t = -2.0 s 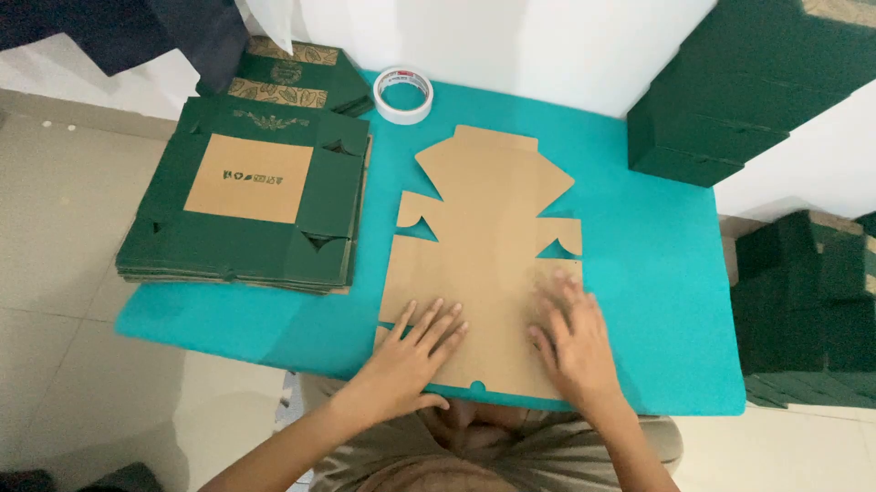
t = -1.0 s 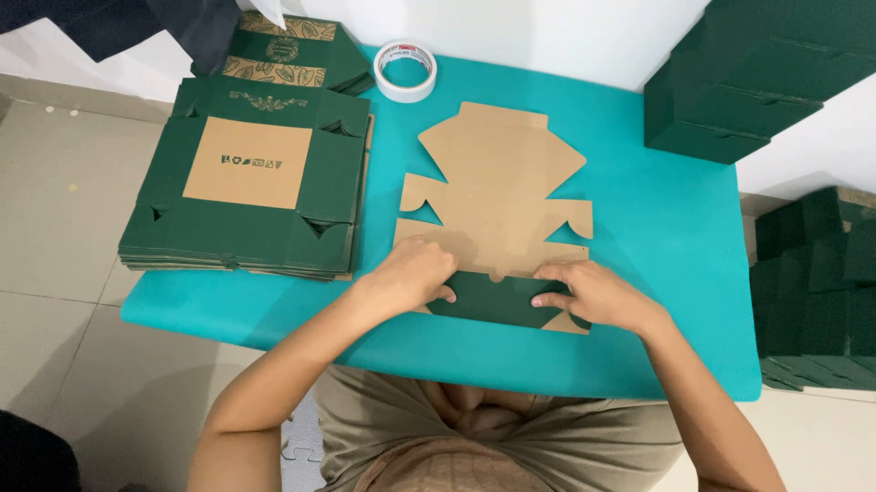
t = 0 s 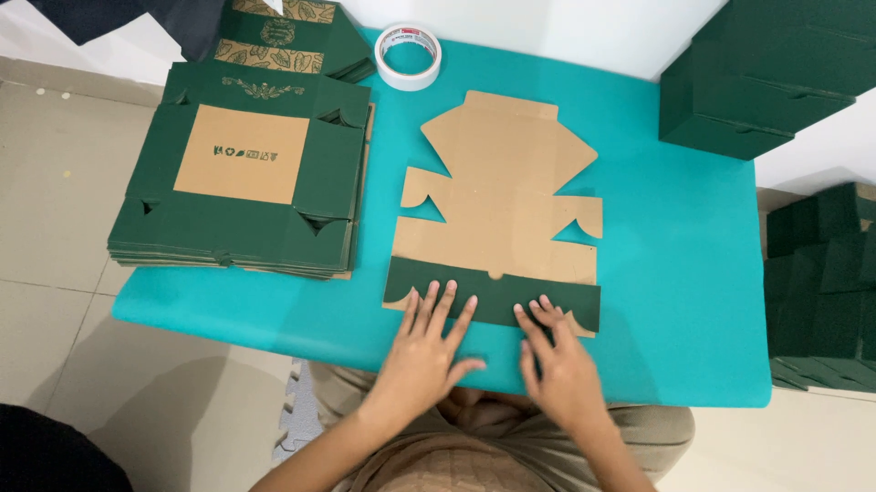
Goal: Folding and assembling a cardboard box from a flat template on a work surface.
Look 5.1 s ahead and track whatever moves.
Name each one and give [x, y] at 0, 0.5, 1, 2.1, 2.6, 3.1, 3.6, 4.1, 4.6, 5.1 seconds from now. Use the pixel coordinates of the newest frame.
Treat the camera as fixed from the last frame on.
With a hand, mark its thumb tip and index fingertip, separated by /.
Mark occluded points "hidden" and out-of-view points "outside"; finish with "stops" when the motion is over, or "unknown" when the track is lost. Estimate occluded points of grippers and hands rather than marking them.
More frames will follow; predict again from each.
green and brown cardboard box template: [498, 221] [501, 218] [502, 218] [507, 193] [508, 186] [505, 242] [504, 246] [505, 246] [517, 249] [506, 249]
left hand: [485, 364]/[476, 298] [497, 382]/[475, 301] [444, 334]/[457, 295] [439, 234]/[451, 226] [467, 174]/[460, 151] [464, 232]/[463, 208] [485, 273]/[481, 233] [490, 288]/[485, 234] [492, 285]/[494, 234] [501, 247]/[506, 200]
right hand: [525, 344]/[518, 311] [506, 355]/[498, 317] [535, 360]/[534, 322] [573, 260]/[579, 259] [556, 184]/[552, 162] [549, 251]/[527, 220] [515, 275]/[528, 226] [505, 279]/[503, 235] [530, 281]/[553, 243] [490, 298]/[520, 271]

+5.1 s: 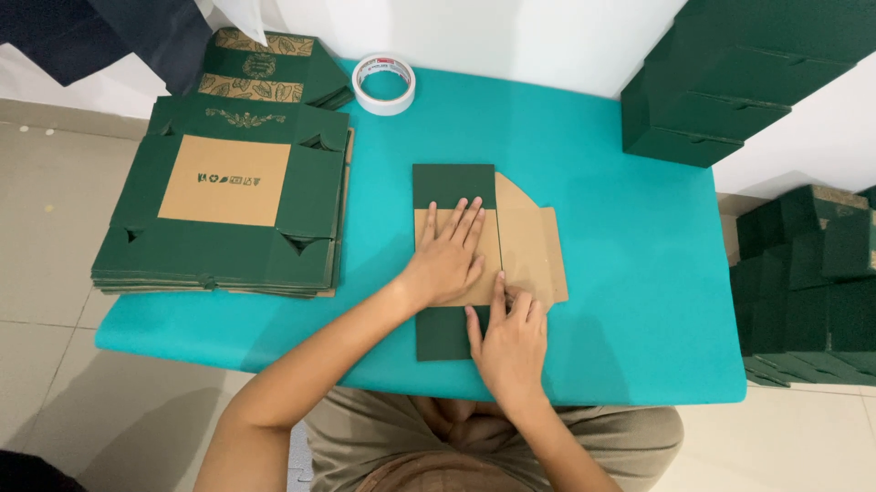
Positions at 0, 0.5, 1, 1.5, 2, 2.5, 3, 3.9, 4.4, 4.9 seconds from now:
left hand: [480, 259]/[482, 213] [494, 267]/[490, 215] [490, 258]/[490, 215] [502, 264]/[488, 213] [501, 266]/[488, 213] [494, 269]/[487, 216] [492, 270]/[485, 217] [491, 271]/[485, 218] [488, 273]/[483, 218] [513, 275]/[485, 213]
right hand: [470, 307]/[498, 280] [480, 303]/[495, 275] [493, 292]/[494, 260] [554, 259]/[547, 227] [544, 266]/[536, 224] [543, 267]/[534, 223] [543, 260]/[530, 225] [539, 263]/[526, 223] [537, 310]/[526, 273] [530, 315]/[537, 292]

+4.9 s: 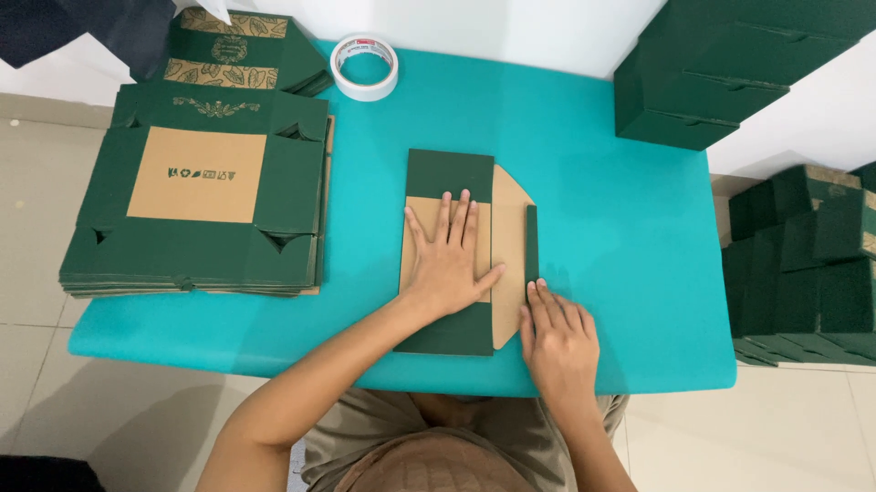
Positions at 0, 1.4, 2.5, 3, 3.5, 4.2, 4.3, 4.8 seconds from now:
left hand: [505, 266]/[476, 202] [362, 257]/[370, 212] [489, 338]/[510, 304] [485, 337]/[509, 302] [483, 330]/[497, 297] [464, 330]/[469, 290] stops
right hand: [524, 307]/[531, 284] [587, 284]/[590, 263] [576, 295]/[589, 289] [576, 300]/[570, 299] [547, 337]/[553, 300] [536, 337]/[540, 301] [533, 339]/[535, 301] [521, 341]/[521, 303]

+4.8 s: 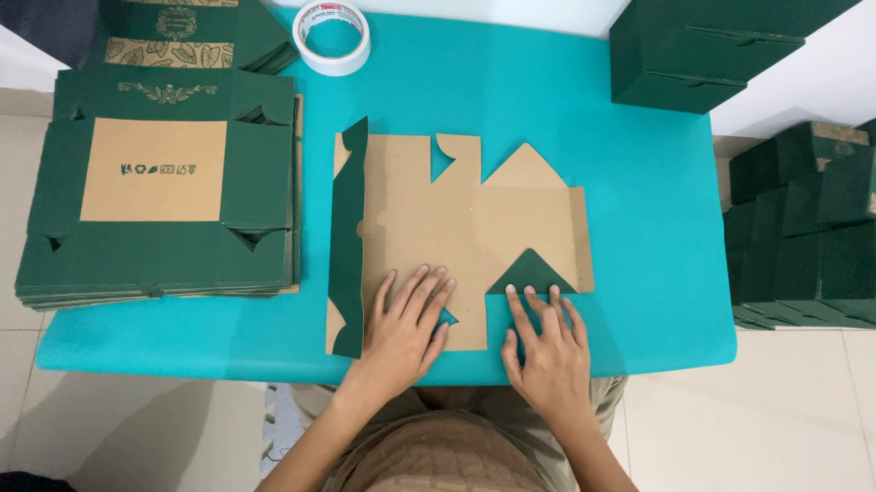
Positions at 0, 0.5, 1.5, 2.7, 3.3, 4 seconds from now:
left hand: [450, 323]/[454, 281] [447, 320]/[448, 277] [444, 304]/[427, 249] [451, 322]/[476, 281] [440, 311]/[448, 271] [375, 282]/[370, 245]
right hand: [511, 331]/[510, 291] [494, 327]/[494, 289] [524, 324]/[528, 282] [523, 309]/[509, 286] [507, 317]/[495, 288] [497, 319]/[480, 288]

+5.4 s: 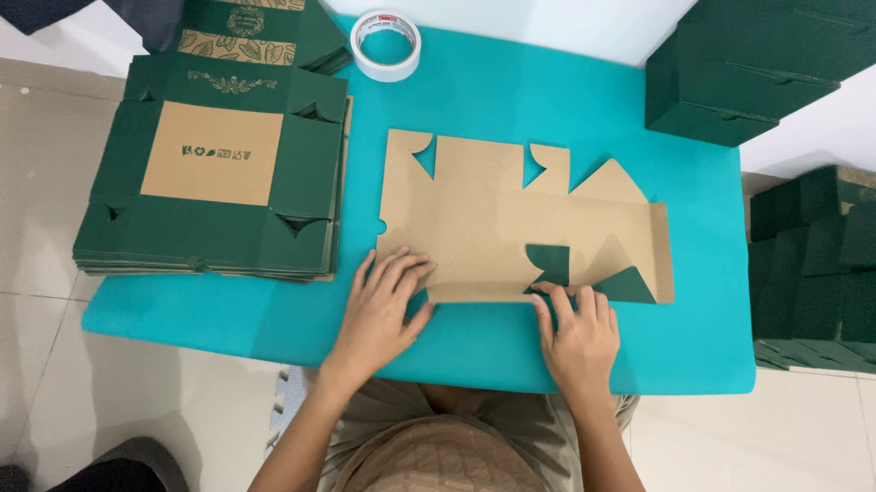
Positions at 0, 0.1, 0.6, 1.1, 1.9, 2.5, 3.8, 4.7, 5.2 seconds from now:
left hand: [430, 300]/[434, 266] [437, 290]/[429, 256] [433, 277]/[437, 273] [422, 281]/[441, 270] [414, 302]/[423, 278] [397, 336]/[397, 293] [421, 327]/[412, 277] [421, 295]/[380, 254] [415, 270]/[390, 220]
right hand: [532, 299]/[544, 294] [532, 293]/[546, 293] [524, 304]/[509, 286] [496, 320]/[502, 286] [464, 318]/[466, 290] [460, 318]/[435, 284] [456, 305]/[426, 283] [452, 312]/[426, 285] [623, 312]/[640, 307]

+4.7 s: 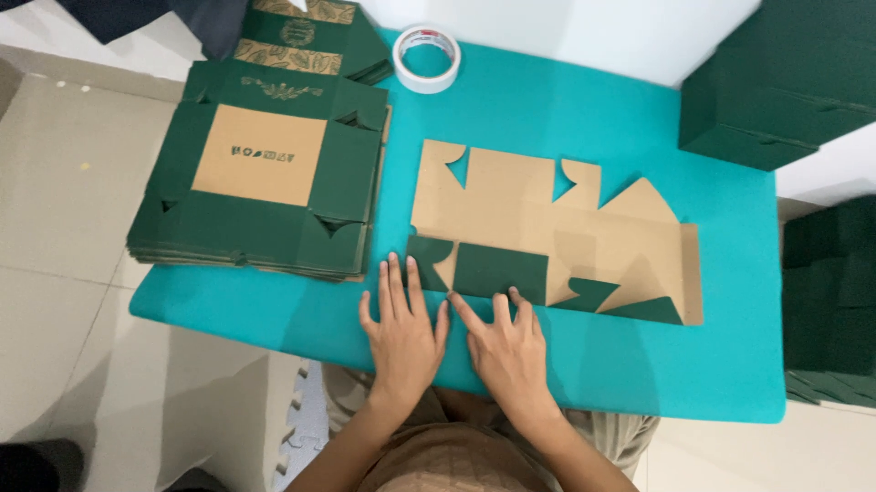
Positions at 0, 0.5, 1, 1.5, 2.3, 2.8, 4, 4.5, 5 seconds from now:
green and brown cardboard box template: [550, 238] [558, 235] [576, 263] [567, 261] [560, 253] [522, 255] [503, 243] stops
left hand: [447, 301]/[411, 259] [444, 276]/[422, 227] [489, 186]/[513, 147] [523, 230]/[537, 167] [463, 330]/[459, 288] [410, 176]/[405, 146] [594, 355]/[592, 304] [600, 356]/[604, 303] [595, 357]/[604, 301]
right hand: [476, 320]/[453, 292] [649, 331]/[667, 328] [536, 362]/[556, 369] [527, 354]/[541, 348] [615, 140]/[616, 131] [663, 281]/[669, 263] [638, 325]/[639, 302] [628, 292]/[661, 267] [614, 299]/[657, 265]

